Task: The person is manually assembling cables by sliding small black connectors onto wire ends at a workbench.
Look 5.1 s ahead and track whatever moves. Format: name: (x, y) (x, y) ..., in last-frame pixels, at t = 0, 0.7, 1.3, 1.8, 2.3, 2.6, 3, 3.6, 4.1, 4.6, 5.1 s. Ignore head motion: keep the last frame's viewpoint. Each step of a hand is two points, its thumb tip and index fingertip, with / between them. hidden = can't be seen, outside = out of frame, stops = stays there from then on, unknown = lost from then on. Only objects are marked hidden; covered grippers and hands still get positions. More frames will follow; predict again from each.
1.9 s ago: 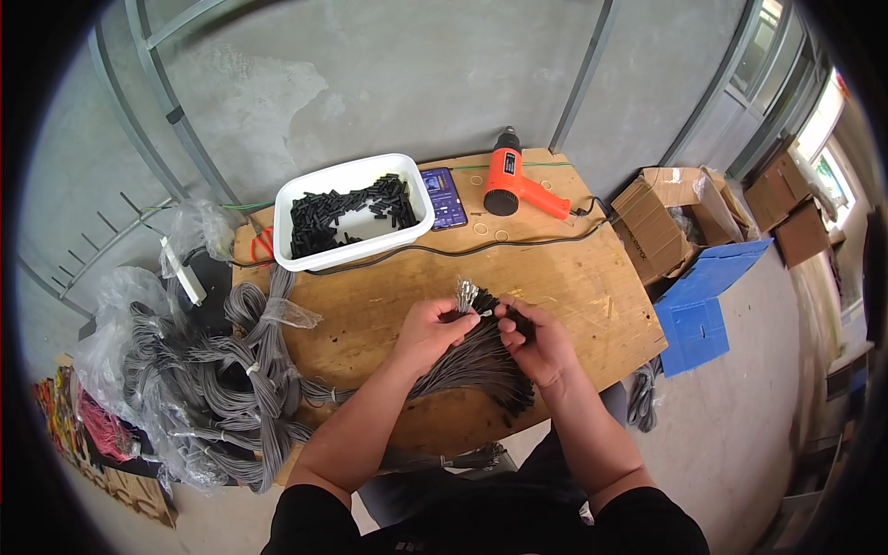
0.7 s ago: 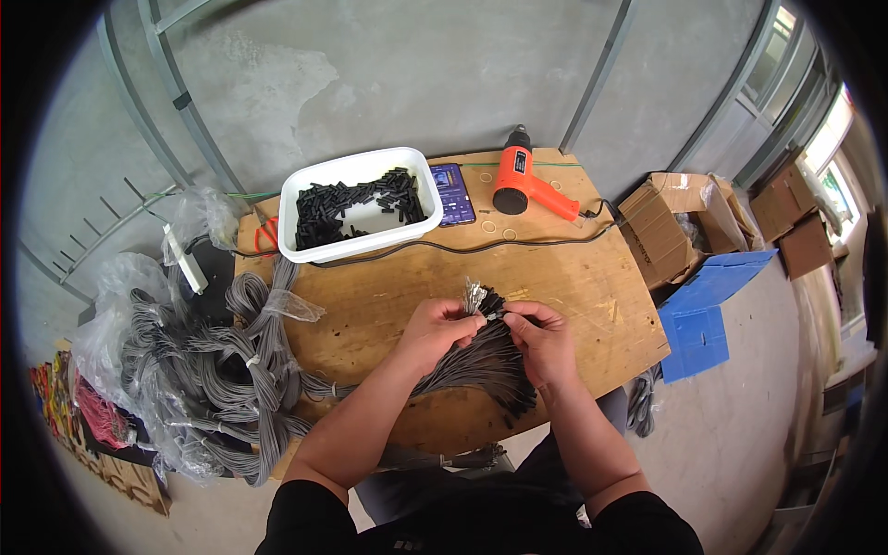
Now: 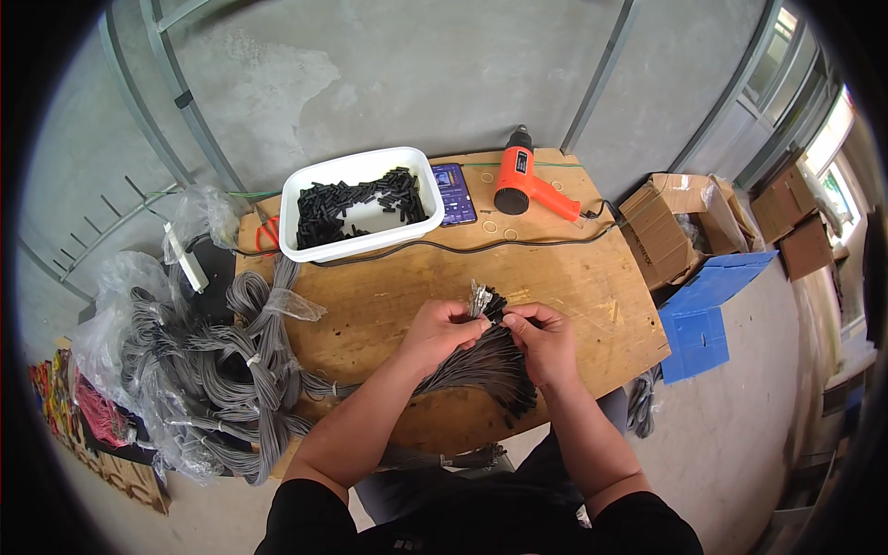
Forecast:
right hand: (509, 317)/(507, 310) (520, 307)/(511, 311) (522, 306)/(515, 310) (509, 303)/(503, 302) (506, 308)/(503, 310) (505, 315)/(505, 314) (515, 307)/(510, 311) (531, 307)/(519, 296) (518, 311)/(512, 304) stops

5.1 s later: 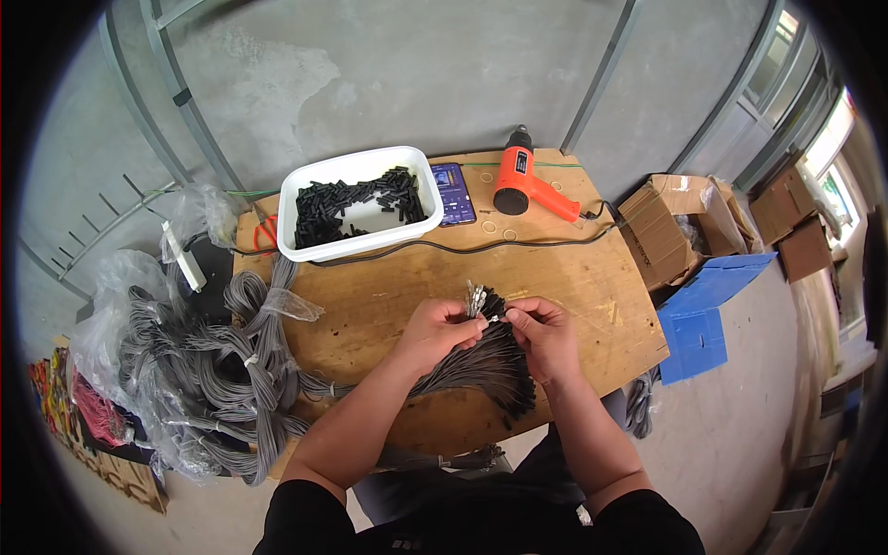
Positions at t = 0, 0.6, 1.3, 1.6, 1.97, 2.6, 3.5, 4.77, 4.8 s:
handful of black connector sleeves: hidden hidden (525, 338) (537, 333) hidden hidden (538, 324) (536, 312) (536, 312)
right hand: (512, 311)/(510, 304) (520, 306)/(516, 303) (517, 308)/(508, 311) (529, 303)/(523, 306) (510, 308)/(505, 303) (503, 316)/(502, 313) (535, 296)/(527, 296) (520, 288)/(508, 285) (517, 288)/(506, 284)

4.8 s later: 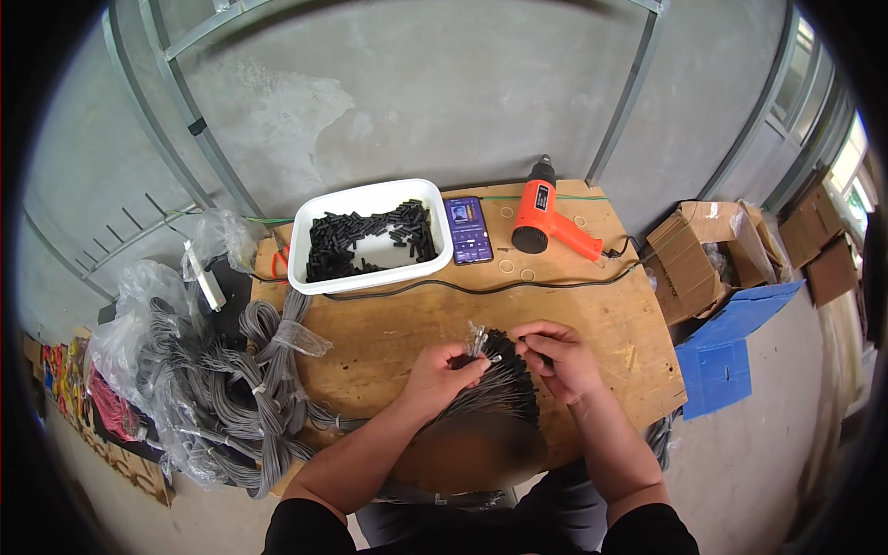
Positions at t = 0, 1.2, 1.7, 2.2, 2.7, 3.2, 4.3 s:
handful of black connector sleeves: (547, 361) (534, 345) (537, 345) (537, 365) hidden hidden (532, 347)
right hand: (529, 335)/(518, 330) (510, 351)/(507, 344) (513, 348)/(510, 342) (518, 340)/(510, 344) (515, 342)/(509, 345) (515, 339)/(509, 334) (508, 354)/(504, 344)

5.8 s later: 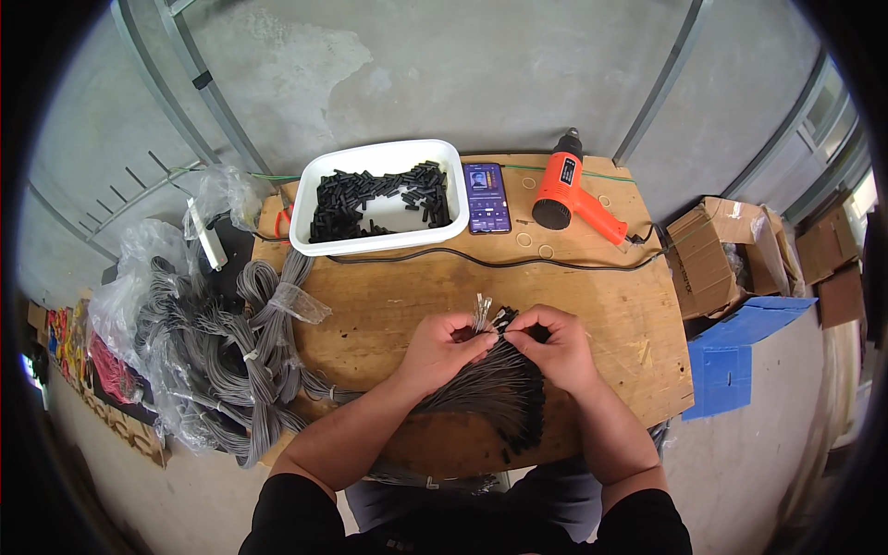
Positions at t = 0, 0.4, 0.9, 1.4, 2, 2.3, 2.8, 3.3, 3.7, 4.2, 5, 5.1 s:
handful of black connector sleeves: (538, 334) (553, 328) (550, 333) (548, 328) (546, 323) (545, 325) (547, 336) (549, 347) (547, 350) (548, 326) (557, 316) (556, 315)
right hand: (512, 335)/(514, 331) (547, 302)/(538, 303) (541, 304)/(528, 305) (522, 324)/(519, 312) (521, 327)/(518, 317) (519, 329)/(515, 321) (522, 321)/(519, 309) (530, 316)/(521, 318) (523, 321)/(516, 324) (518, 331)/(516, 319) (555, 299)/(552, 288) (550, 300)/(548, 286)

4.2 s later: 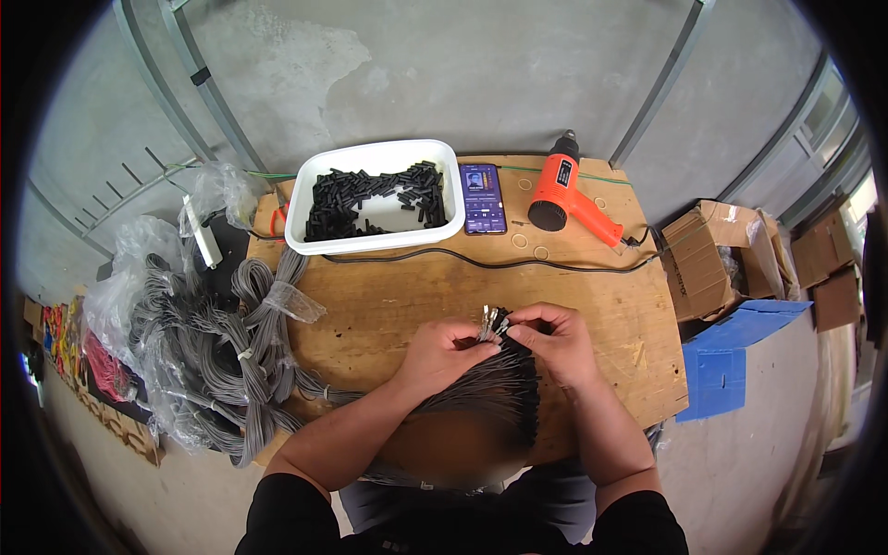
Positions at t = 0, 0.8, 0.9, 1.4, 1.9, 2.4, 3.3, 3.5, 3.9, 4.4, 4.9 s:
handful of black connector sleeves: (542, 327) (552, 317) (551, 317) (556, 321) (553, 324) (549, 327) (540, 325) (539, 326) (539, 327) (542, 338) (542, 347)
small black connector sleeve: hidden hidden hidden hidden hidden (534, 294) (504, 324) (500, 326) (498, 331) (514, 324) (507, 331)
left hand: (493, 348)/(495, 341) (487, 336)/(488, 335) stops
right hand: (512, 333)/(511, 320) (550, 301)/(547, 289) (545, 302)/(543, 288) (549, 293)/(541, 282) (546, 297)/(536, 286) (542, 299)/(534, 288) (512, 330)/(511, 318) (512, 329)/(510, 316) (511, 329)/(510, 318) (532, 310)/(523, 314) (524, 320)/(516, 322)

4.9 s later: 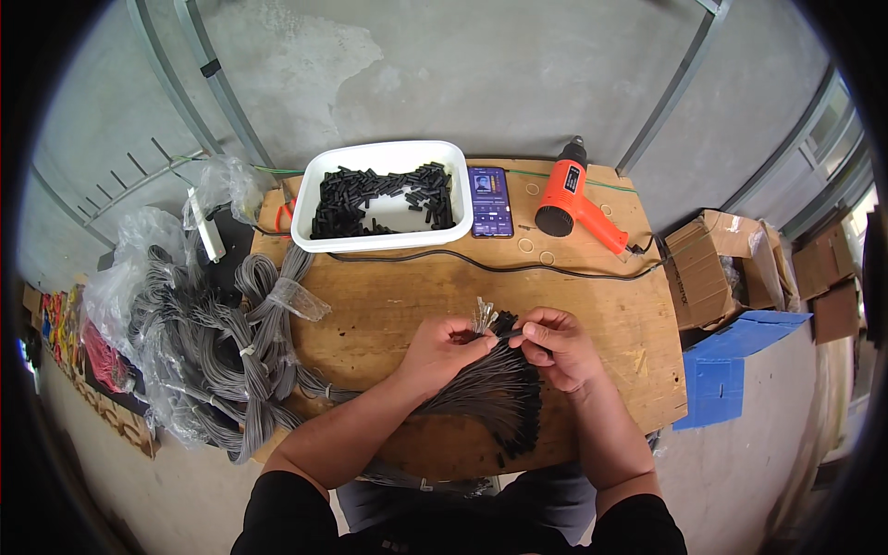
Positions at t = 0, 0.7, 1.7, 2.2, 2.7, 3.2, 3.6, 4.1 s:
handful of black connector sleeves: (547, 351) hidden (545, 340) (555, 322) (550, 332) (551, 333) (549, 324) hidden
right hand: (529, 324)/(521, 326) (541, 312)/(535, 314) (515, 338)/(515, 336) (551, 305)/(548, 293) (549, 302)/(537, 295) (549, 298)/(536, 299) (527, 318)/(521, 318) (519, 329)/(519, 319)

